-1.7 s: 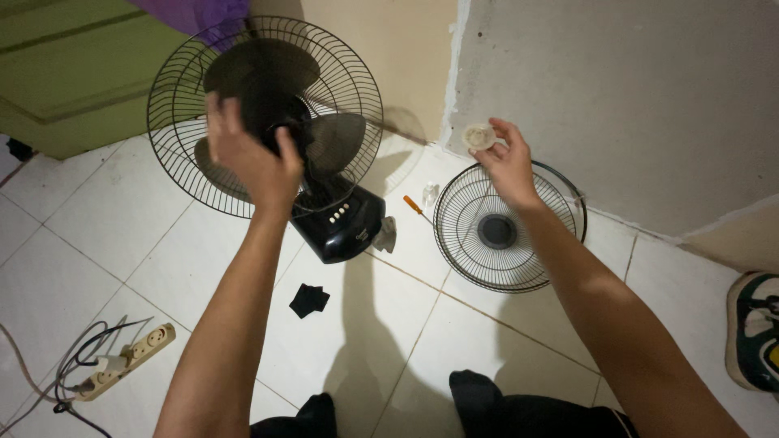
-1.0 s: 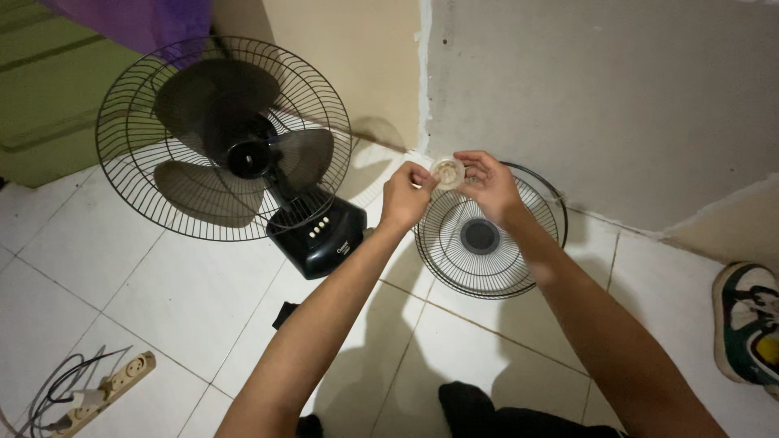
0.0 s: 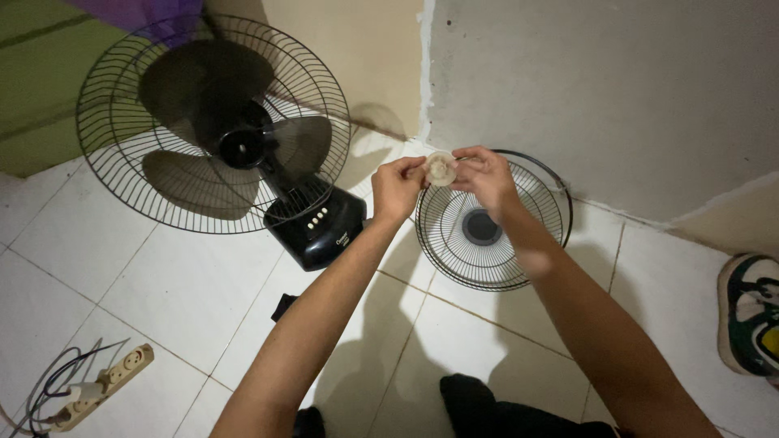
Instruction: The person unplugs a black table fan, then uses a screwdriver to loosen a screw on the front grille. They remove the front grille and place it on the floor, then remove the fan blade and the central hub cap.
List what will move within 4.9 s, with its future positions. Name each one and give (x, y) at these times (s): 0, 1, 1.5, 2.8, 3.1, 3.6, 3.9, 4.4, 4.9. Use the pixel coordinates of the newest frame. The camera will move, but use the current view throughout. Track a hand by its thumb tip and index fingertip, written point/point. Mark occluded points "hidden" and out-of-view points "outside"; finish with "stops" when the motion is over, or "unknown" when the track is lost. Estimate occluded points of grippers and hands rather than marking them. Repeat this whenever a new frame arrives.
translucent white hub cap: (441, 169) (451, 210) (450, 218) hidden hidden hidden hidden hidden hidden
dark three-wing fan blade: (241, 147) (241, 147) (241, 147) (241, 147) (241, 147) (243, 143) (256, 142) (248, 148) (257, 149)
left hand: (422, 169)/(423, 162) (364, 174)/(360, 173) (356, 177)/(354, 173) (219, 140)/(206, 131) (226, 141)/(197, 122) (247, 150)/(207, 115) (231, 153)/(190, 112) (179, 147)/(175, 142) (187, 148)/(184, 151)
right hand: (458, 164)/(455, 158) (459, 213)/(461, 210) (462, 225)/(459, 219) (351, 99)/(343, 93) (345, 97)/(330, 93) (284, 136)/(289, 98) (268, 145)/(286, 119) (267, 154)/(280, 125) (280, 158)/(296, 134)

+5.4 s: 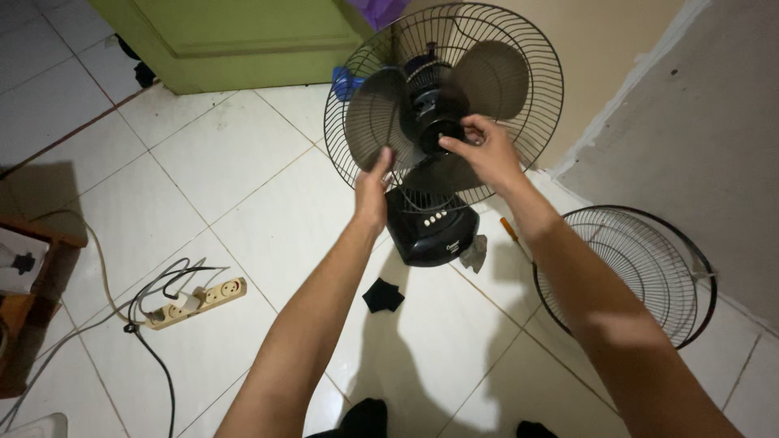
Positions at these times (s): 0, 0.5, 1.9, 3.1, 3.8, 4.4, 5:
left hand: (386, 149)/(392, 147) (430, 147)/(422, 137) (433, 144)/(429, 130) (433, 150)/(429, 132) (433, 152)/(431, 142) (434, 160)/(437, 139) (435, 162)/(426, 151)
right hand: (443, 142)/(460, 125) (450, 143)/(449, 132) (448, 144)/(446, 104) (463, 135)/(449, 104) (464, 139)/(457, 129) (465, 143)/(464, 140) (496, 132)/(490, 113)

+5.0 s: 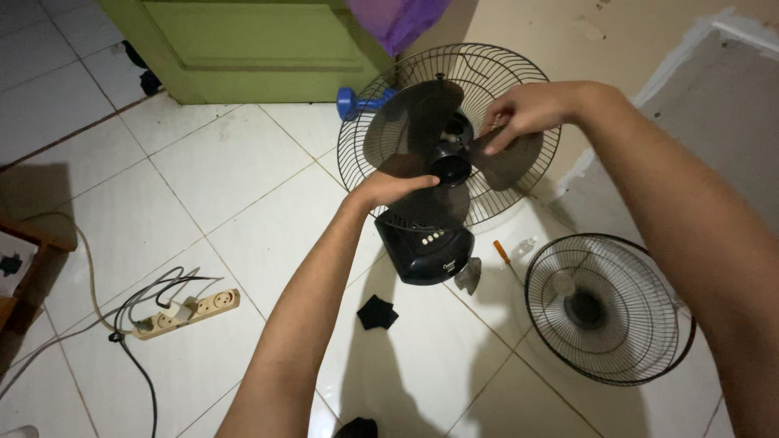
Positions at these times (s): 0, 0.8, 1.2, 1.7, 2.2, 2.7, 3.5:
left hand: (436, 182)/(427, 171) (404, 149)/(406, 145) (397, 145)/(405, 143) (392, 146)/(402, 146) (404, 154)/(406, 147) (429, 181)/(422, 166) (432, 182)/(422, 158)
right hand: (495, 156)/(489, 139) (512, 134)/(507, 126) (511, 138)/(506, 132) (512, 142)/(508, 129) (515, 142)/(512, 128) (518, 147)/(513, 135) (523, 150)/(512, 142)

